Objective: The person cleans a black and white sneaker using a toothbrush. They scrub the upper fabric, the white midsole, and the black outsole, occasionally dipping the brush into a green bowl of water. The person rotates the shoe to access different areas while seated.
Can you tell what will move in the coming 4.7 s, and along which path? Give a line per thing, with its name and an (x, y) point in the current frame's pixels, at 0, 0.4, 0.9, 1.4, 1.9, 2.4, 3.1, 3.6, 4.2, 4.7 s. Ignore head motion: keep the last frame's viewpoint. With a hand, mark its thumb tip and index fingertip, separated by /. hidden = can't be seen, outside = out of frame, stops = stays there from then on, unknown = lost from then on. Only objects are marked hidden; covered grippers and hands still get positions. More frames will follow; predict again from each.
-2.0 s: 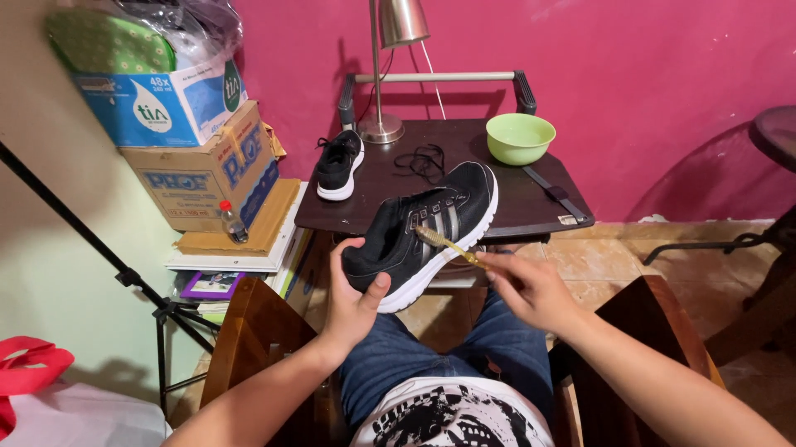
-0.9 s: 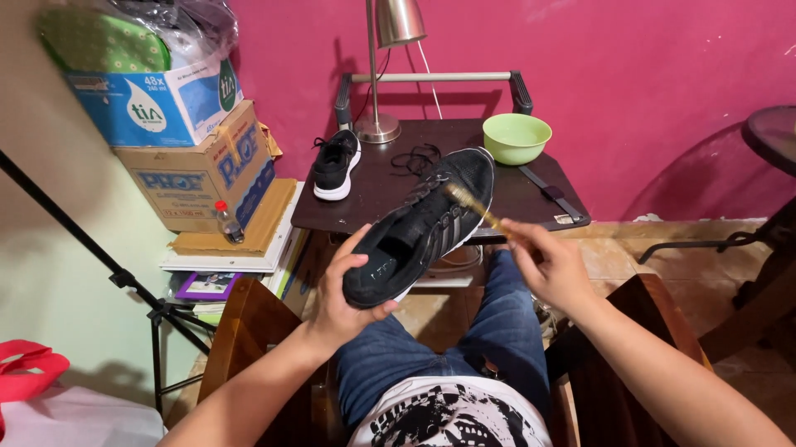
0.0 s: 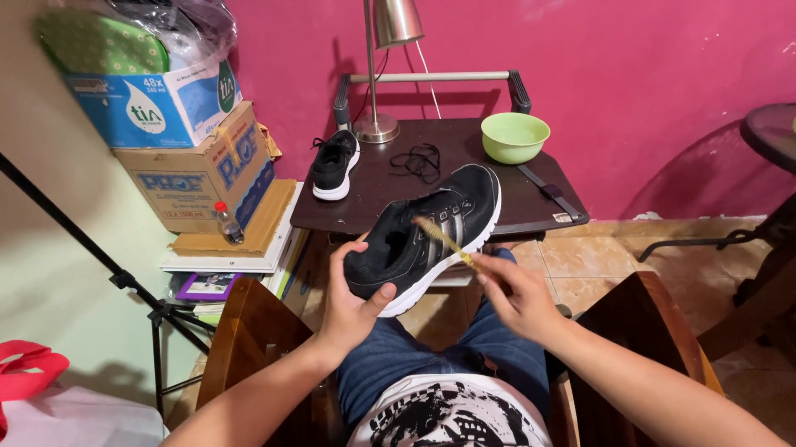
black sneaker with silver stripes, unlaced: (423, 240) (420, 241) (417, 239) (410, 230) (405, 228) (407, 229) (417, 242) (425, 252) (417, 249) (407, 239)
yellow toothbrush: (456, 250) (451, 252) (448, 257) (454, 257) (449, 270) (471, 235) (431, 292) (441, 271) (437, 286) (448, 267)
left hand: (400, 288)/(365, 248) (394, 277)/(364, 246) (381, 271)/(361, 247) (377, 268)/(352, 256) (365, 266)/(349, 253) (372, 272)/(355, 260) (380, 267)/(363, 256) (363, 263)/(374, 265) (364, 259)/(366, 257) (411, 305)/(359, 247)
right hand: (481, 278)/(469, 259) (478, 277)/(465, 259) (477, 282)/(464, 261) (477, 279)/(464, 264) (480, 291)/(464, 274) (490, 267)/(482, 246) (464, 303)/(448, 293) (474, 290)/(459, 275) (467, 301)/(453, 285) (477, 287)/(464, 274)

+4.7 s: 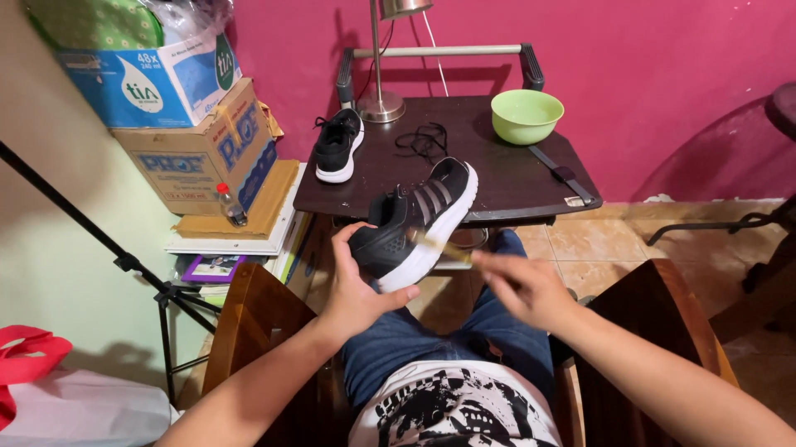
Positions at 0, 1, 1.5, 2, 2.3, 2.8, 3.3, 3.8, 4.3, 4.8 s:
black sneaker with silver stripes, unlaced: (413, 225) (397, 203) (417, 215) (434, 237) (432, 236) (430, 236) (429, 237) (426, 237) (427, 245) (422, 248)
yellow toothbrush: (455, 253) (444, 262) (454, 253) (458, 248) (454, 255) (449, 269) (450, 264) (449, 266) (452, 262) (461, 245)
left hand: (416, 293)/(363, 233) (418, 286)/(351, 243) (424, 299)/(362, 243) (424, 313)/(379, 243) (425, 312)/(379, 242) (426, 310)/(378, 238) (425, 307)/(379, 234) (429, 304)/(384, 226) stops

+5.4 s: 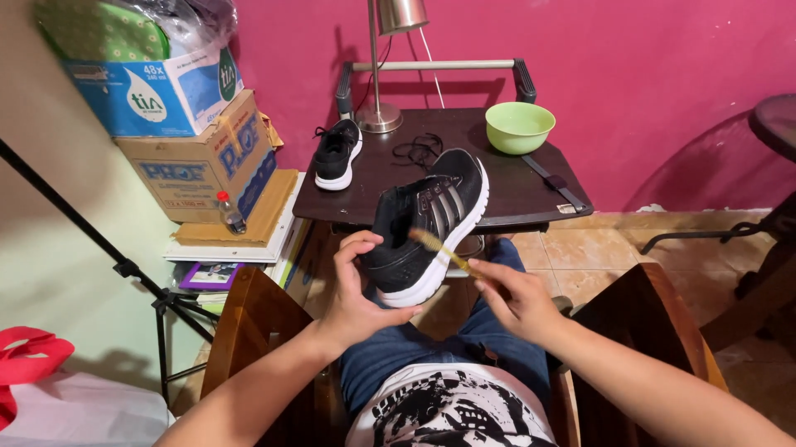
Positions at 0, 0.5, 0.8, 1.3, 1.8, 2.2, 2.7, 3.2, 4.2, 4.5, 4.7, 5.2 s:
black sneaker with silver stripes, unlaced: (425, 226) (434, 223) (433, 220) (433, 211) (435, 214) (435, 217) (436, 219) (433, 207) (426, 209) (446, 227) (424, 203) (429, 218)
yellow toothbrush: (453, 257) (480, 225) (485, 217) (497, 212) (490, 222) (498, 214) (502, 205) (502, 206) (501, 210) (504, 210) (491, 217) (466, 251)
left hand: (421, 310)/(368, 247) (418, 313)/(385, 271) (414, 310)/(396, 285) (400, 293)/(406, 301) (398, 290)/(424, 304) (397, 298)/(423, 307) (396, 297)/(422, 306) (403, 284)/(427, 286) (390, 287)/(415, 293) (403, 306)/(427, 313) (393, 284)/(409, 286) (410, 308)/(375, 265)
right hand: (480, 286)/(470, 267) (499, 251)/(491, 232) (506, 249)/(498, 229) (514, 239)/(508, 220) (503, 246)/(498, 229) (512, 236)/(506, 221) (517, 232)/(511, 218) (524, 233)/(516, 217) (522, 238)/(516, 224) (522, 238)/(516, 223) (508, 249)/(502, 230) (488, 277)/(480, 259)

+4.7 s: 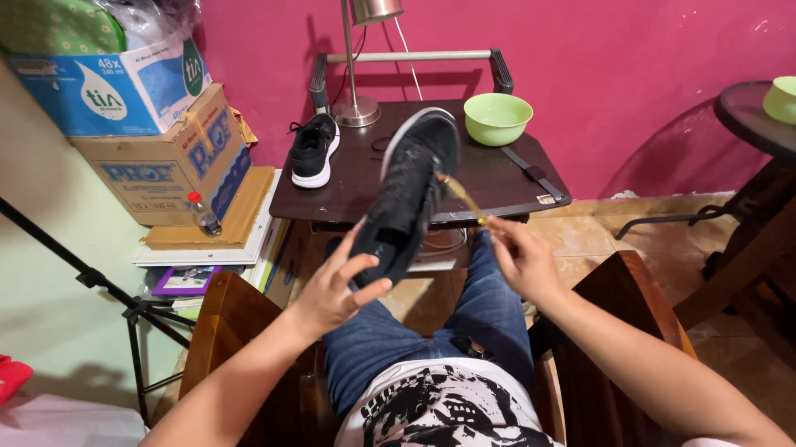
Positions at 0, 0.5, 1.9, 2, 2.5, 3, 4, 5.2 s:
black sneaker with silver stripes, unlaced: (405, 196) (411, 211) (396, 214) (398, 217) (405, 225) (405, 242) (402, 242) (413, 247)
yellow toothbrush: (474, 209) (450, 244) (465, 214) (445, 246) (428, 255) (425, 271) (438, 261) (436, 265)
left hand: (377, 281)/(394, 283) (396, 304)/(358, 262) (397, 299)/(328, 235) (396, 299)/(330, 236) (401, 304)/(344, 231) (407, 308)/(360, 226) (407, 306)/(364, 227) (412, 316)/(372, 234)
right hand: (492, 240)/(485, 221) (473, 269)/(465, 251) (485, 247)/(475, 224) (467, 276)/(454, 254) (462, 280)/(448, 258) (463, 282)/(445, 269) (473, 269)/(455, 255) (474, 264)/(455, 259)

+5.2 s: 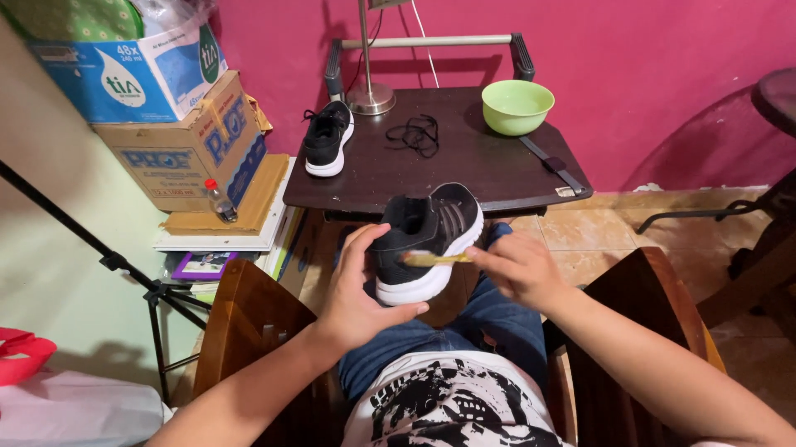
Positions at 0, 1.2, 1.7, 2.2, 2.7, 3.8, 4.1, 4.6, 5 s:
black sneaker with silver stripes, unlaced: (425, 241) (418, 234) (410, 243) (401, 241) (402, 248) (400, 238) (408, 226) (405, 203) (401, 224)
yellow toothbrush: (449, 260) (469, 244) (462, 237) (439, 250) (441, 259) (445, 254) (427, 267) (442, 268) (443, 254)
left hand: (423, 312)/(384, 227) (420, 304)/(378, 220) (420, 307)/(377, 219) (415, 304)/(389, 220) (418, 311)/(392, 225) (412, 296)/(365, 206) (413, 290)/(361, 209) (414, 294)/(338, 224) (406, 283)/(364, 217)
right hand: (488, 259)/(468, 254) (504, 241)/(485, 236) (502, 243)/(484, 233) (487, 260)/(467, 249) (488, 259)/(466, 251) (494, 254)/(471, 248) (481, 270)/(457, 260) (483, 282)/(464, 267) (486, 266)/(464, 252)

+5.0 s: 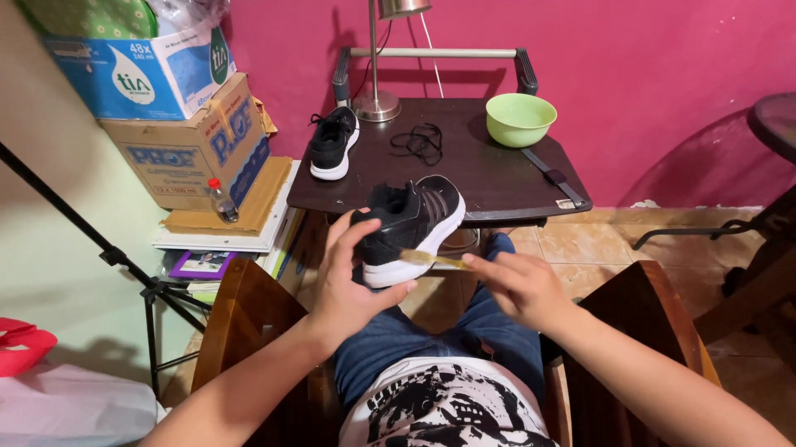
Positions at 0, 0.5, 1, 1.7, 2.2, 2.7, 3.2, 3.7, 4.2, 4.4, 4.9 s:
black sneaker with silver stripes, unlaced: (408, 230) (411, 227) (405, 210) (409, 224) (399, 225) (402, 222) (398, 246) (405, 213) (405, 204) (410, 204) (418, 203)
yellow toothbrush: (446, 261) (461, 248) (455, 254) (454, 247) (440, 261) (471, 225) (426, 277) (476, 223) (472, 232) (486, 224) (502, 212)
left hand: (411, 288)/(371, 221) (410, 291)/(366, 226) (402, 283)/(346, 228) (414, 285)/(380, 231) (408, 280)/(377, 226) (407, 278)/(368, 221) (412, 295)/(405, 229) (401, 286)/(340, 199) (405, 288)/(332, 214) (401, 286)/(332, 225) (404, 288)/(350, 237)
right hand: (488, 274)/(467, 259) (497, 265)/(477, 249) (478, 279)/(469, 263) (486, 258)/(472, 243) (483, 271)/(464, 258) (489, 247)/(478, 228) (479, 278)/(459, 269) (491, 248)/(482, 229) (494, 256)/(485, 238) (502, 249)/(495, 230) (511, 241)/(510, 217)

